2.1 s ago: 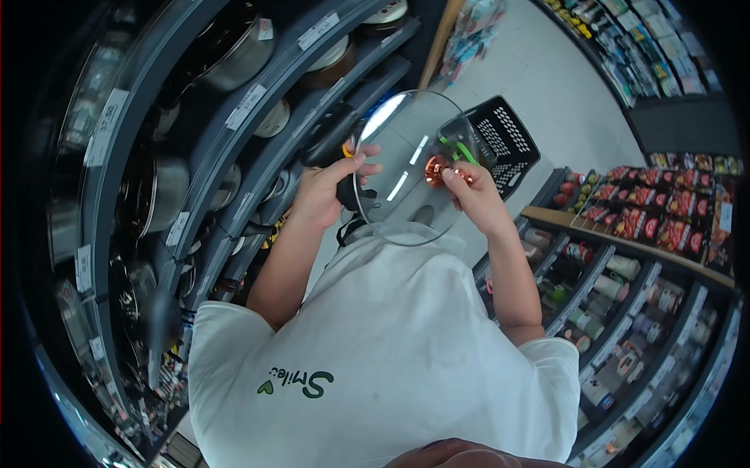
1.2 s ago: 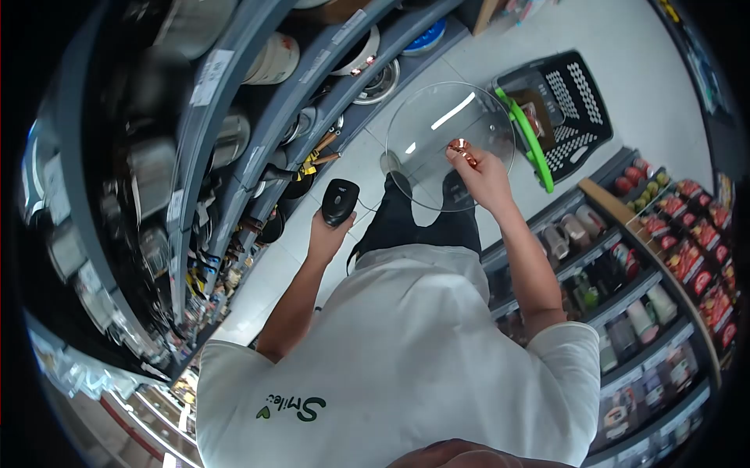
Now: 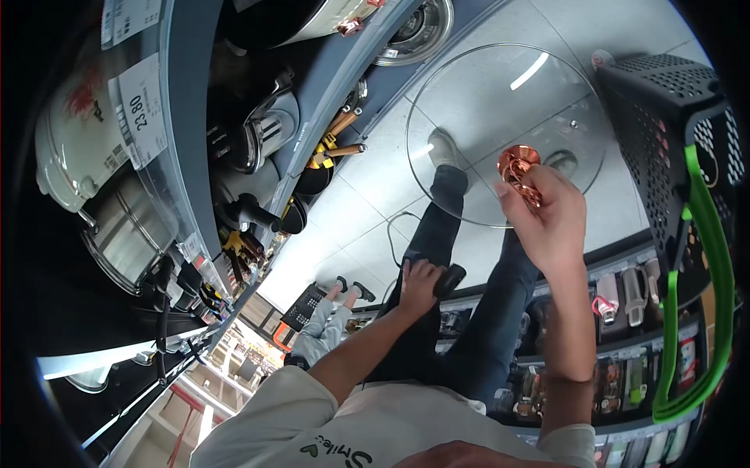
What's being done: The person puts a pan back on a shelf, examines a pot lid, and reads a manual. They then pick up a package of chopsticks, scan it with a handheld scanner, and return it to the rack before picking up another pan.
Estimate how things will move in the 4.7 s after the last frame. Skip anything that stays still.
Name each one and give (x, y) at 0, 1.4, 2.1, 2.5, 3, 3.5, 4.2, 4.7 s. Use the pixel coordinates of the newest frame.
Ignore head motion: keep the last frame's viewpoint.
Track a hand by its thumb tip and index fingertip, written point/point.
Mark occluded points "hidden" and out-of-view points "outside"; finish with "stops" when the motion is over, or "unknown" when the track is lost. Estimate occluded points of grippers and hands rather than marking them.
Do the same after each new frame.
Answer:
glass pot lid with copper knob: (506, 136) (473, 124) (495, 163) (487, 153) (481, 150) (488, 150) stops
black handheld barcode scanner: (436, 277) (429, 257) (427, 256) (404, 225) (246, 42) (254, 47) (266, 54) hidden
left hand: (433, 287)/(441, 268) (434, 265)/(430, 249) (434, 264)/(427, 246) (418, 231)/(408, 211) (269, 53)/(250, 49) outside (294, 10)/(288, 13) outside
right hand: (501, 188)/(526, 193) (484, 158)/(496, 170) (504, 177)/(495, 181) (488, 167)/(491, 176) (477, 169)/(484, 169) (481, 166)/(488, 167) stops

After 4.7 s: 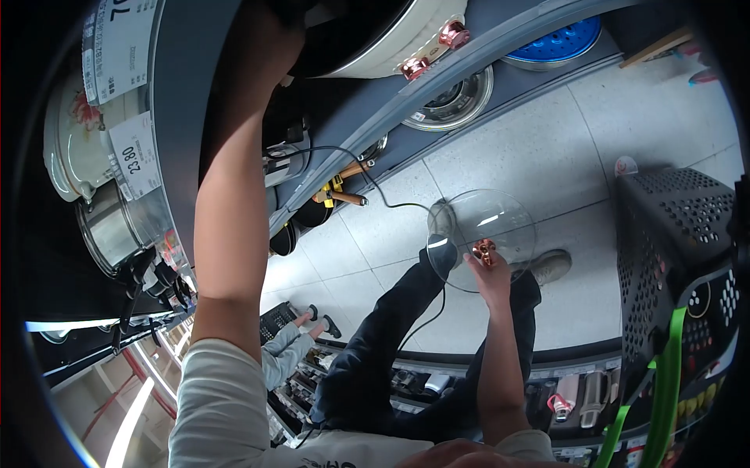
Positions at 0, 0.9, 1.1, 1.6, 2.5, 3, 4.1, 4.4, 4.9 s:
glass pot lid with copper knob: (482, 241) (488, 245) (488, 246) (488, 244) outside hidden hidden hidden hidden
left hand: (298, 5)/outside (321, 19)/(295, 4) (332, 23)/(304, 1) outside/(288, 2) outside unknown
right hand: (469, 255)/(478, 259) (476, 258)/(485, 271) (477, 257)/(485, 270) (478, 254)/(483, 263) outside unknown

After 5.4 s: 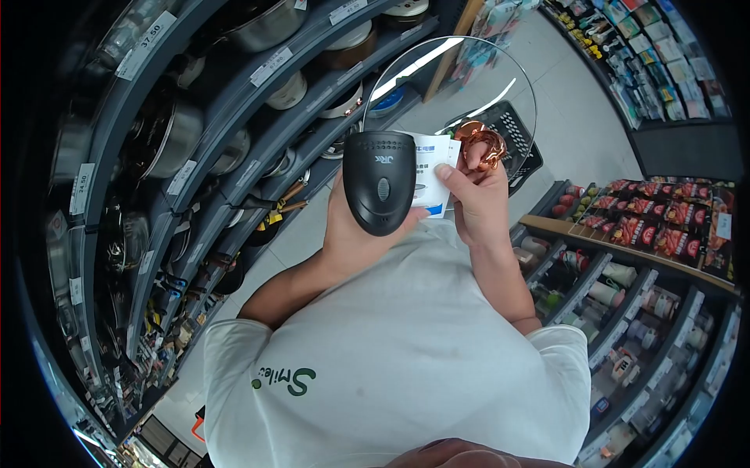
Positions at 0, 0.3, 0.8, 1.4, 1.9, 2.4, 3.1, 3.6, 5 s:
glass pot lid with copper knob: (452, 112) (447, 116) (481, 125) (467, 130) (461, 114) (461, 113) (447, 125) (444, 124) (436, 155)
black handheld barcode scanner: (380, 180) (367, 177) (361, 169) (389, 172) (312, 145) (306, 157) (352, 162) (344, 160) (352, 152)
white and blue instruction manual: (431, 175) (424, 178) (425, 169) (433, 161) (410, 170) (410, 171) (415, 188) (419, 185) (395, 180)
left hand: (415, 213)/(394, 170) (408, 203)/(394, 176) (409, 207)/(388, 166) (423, 203)/(403, 166) (358, 178)/(346, 154) (358, 179)/(347, 168) (389, 190)/(389, 178) (384, 188)/(384, 176) (390, 183)/(381, 156)
right hand: (439, 169)/(471, 167) (439, 175)/(468, 170) (445, 169)/(472, 165) (430, 171)/(458, 163) (462, 161)/(486, 155) (469, 156)/(491, 158) (428, 180)/(452, 167) (429, 174)/(452, 165) (414, 185)/(433, 179)

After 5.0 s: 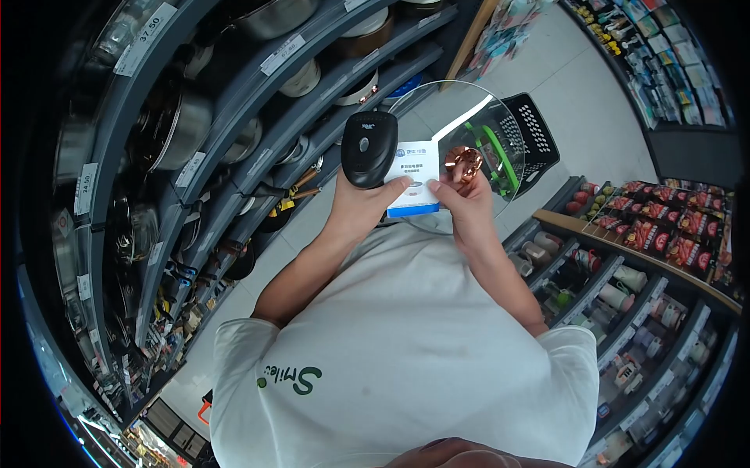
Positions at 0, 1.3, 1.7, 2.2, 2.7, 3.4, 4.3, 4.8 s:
glass pot lid with copper knob: (457, 154) (454, 126) (452, 126) (460, 131) (452, 150) (430, 195) (397, 128) (368, 97)
black handheld barcode scanner: (369, 149) (339, 162) (336, 164) (348, 165) (362, 173) (343, 125) (334, 146) (336, 174)
white and blue instruction manual: (414, 179) (419, 164) (418, 164) (428, 162) (420, 168) (360, 110) hidden hidden
left hand: (409, 182)/(400, 153) (388, 188)/(383, 173) (384, 190)/(381, 173) (394, 192)/(391, 175) (386, 196)/(383, 179) (356, 124)/(352, 126) (346, 147)/(343, 148) (351, 178)/(345, 172)
right hand: (433, 185)/(454, 179) (447, 173)/(475, 166) (448, 175)/(473, 168) (455, 175)/(480, 170) (441, 180)/(457, 174) (419, 207)/(423, 213) (396, 145)/(401, 150) (362, 93)/(365, 97)

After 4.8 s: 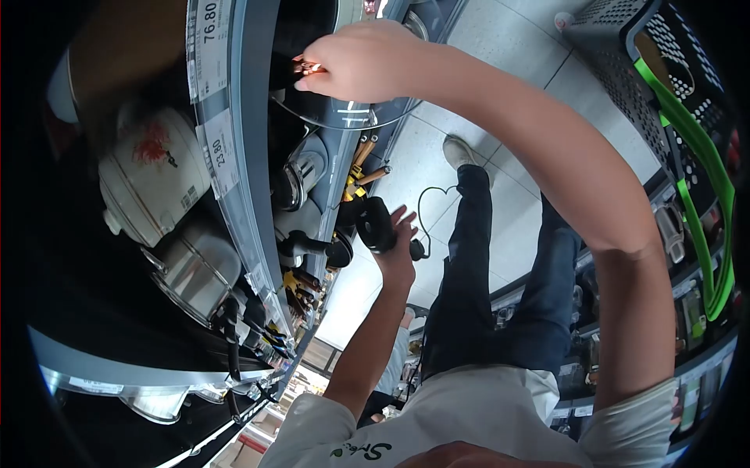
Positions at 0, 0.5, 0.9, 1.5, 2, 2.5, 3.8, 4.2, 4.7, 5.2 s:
glass pot lid with copper knob: (337, 73) (309, 47) (298, 57) hidden hidden hidden hidden hidden hidden hidden
black handheld barcode scanner: (377, 226) (300, 130) (291, 105) (296, 98) (435, 224) (410, 282) (444, 348) (420, 287) (345, 173) hidden
black shopping basket with green handle: (650, 82) (650, 82) (650, 82) (650, 82) (650, 82) (654, 63) hidden hidden hidden hidden
left hand: (407, 224)/(393, 208) (328, 106)/(320, 110) (309, 79)/(305, 85) (306, 73)/(296, 84) (446, 246)/(434, 228) (419, 310)/(406, 293) (464, 362)/(453, 356) (442, 310)/(427, 299) (363, 221)/(354, 199) unknown
right hand: (309, 79)/(333, 72) (274, 54)/(274, 51) (245, 36)/(238, 38) (246, 24)/(231, 20) (512, 242)/(517, 222) (710, 296)/(724, 281) unknown

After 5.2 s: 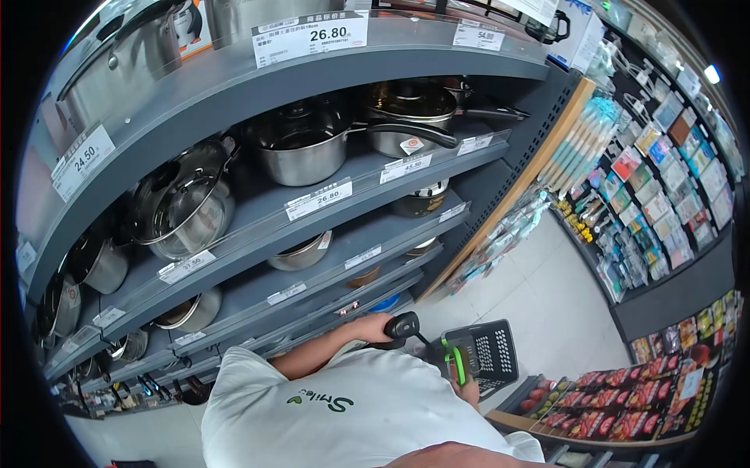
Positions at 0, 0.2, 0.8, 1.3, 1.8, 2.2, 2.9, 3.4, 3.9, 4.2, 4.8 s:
black handheld barcode scanner: (402, 326) (398, 319) (390, 328) (395, 331) (442, 333) (478, 337) (526, 279) (546, 244) (559, 209) (560, 199) (555, 196)
black shopping basket with green handle: (478, 358) (483, 356) (483, 356) (483, 356) (504, 354) (515, 349) (545, 308) (562, 292) (569, 283) (581, 273) (581, 273)
left hand: (395, 341)/(397, 332) (397, 337)/(393, 324) (390, 344)/(383, 333) (398, 350)/(392, 334) (438, 348)/(437, 337) (472, 349)/(474, 339) (518, 286)/(522, 279) (548, 257)/(551, 241) (564, 208)/(560, 193) (567, 197)/(564, 190) (564, 201)/(562, 189)
right hand: (452, 382)/(464, 374) (463, 356)/(480, 346) (492, 226)/(501, 200) (510, 233)/(518, 217) (463, 375)/(473, 360) (470, 365)/(472, 360) (523, 341)/(522, 341) (535, 312)/(536, 312) (544, 314)/(545, 314) (549, 294)/(555, 283) (576, 198)/(589, 178)

